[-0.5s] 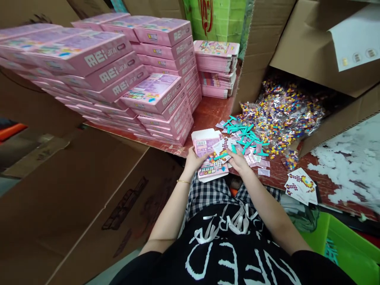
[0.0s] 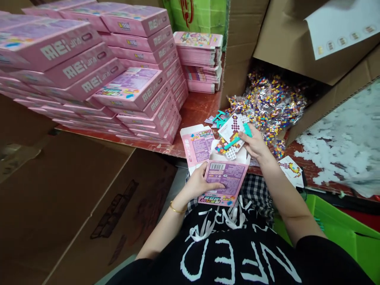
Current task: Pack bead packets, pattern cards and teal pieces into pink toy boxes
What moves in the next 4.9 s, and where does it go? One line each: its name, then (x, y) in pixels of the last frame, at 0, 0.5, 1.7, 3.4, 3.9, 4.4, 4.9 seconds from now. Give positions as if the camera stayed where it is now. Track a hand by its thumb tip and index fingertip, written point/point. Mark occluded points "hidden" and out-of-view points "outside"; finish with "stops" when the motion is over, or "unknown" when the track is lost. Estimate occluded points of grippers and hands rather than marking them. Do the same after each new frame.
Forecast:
bunch of pattern cards, bead packet and teal piece: (233, 135) (241, 153) hidden hidden hidden hidden hidden
pink toy box: (224, 180) (227, 190) (228, 191) (123, 74) stops
pink toy box: (199, 146) (199, 146) (199, 146) (199, 150) (187, 153) (231, 182) (235, 192)
left hand: (224, 187)/(218, 168) (228, 189)/(220, 174) (222, 168)/(216, 160) (197, 167)/(189, 157) (193, 162)/(174, 148) (228, 170)/(222, 154) (233, 162)/(227, 158)
right hand: (239, 131)/(241, 124) (243, 150)/(244, 145) (239, 170)/(246, 160) (184, 111)/(189, 113) (171, 138)/(180, 140) (245, 158)/(248, 146) (244, 166)/(240, 164)

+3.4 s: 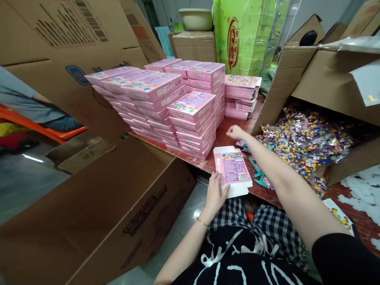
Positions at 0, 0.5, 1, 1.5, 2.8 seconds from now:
pink toy box: (233, 169) (227, 171) (266, 210) (271, 224) (284, 222)
left hand: (229, 186)/(222, 175) (230, 180)/(215, 164) (265, 197)/(257, 179) (270, 189)/(262, 184) (277, 230)/(275, 213)
right hand: (224, 133)/(227, 135) (221, 157)/(225, 158) (284, 188)/(285, 176) (282, 196)/(276, 193) (301, 193)/(290, 194)

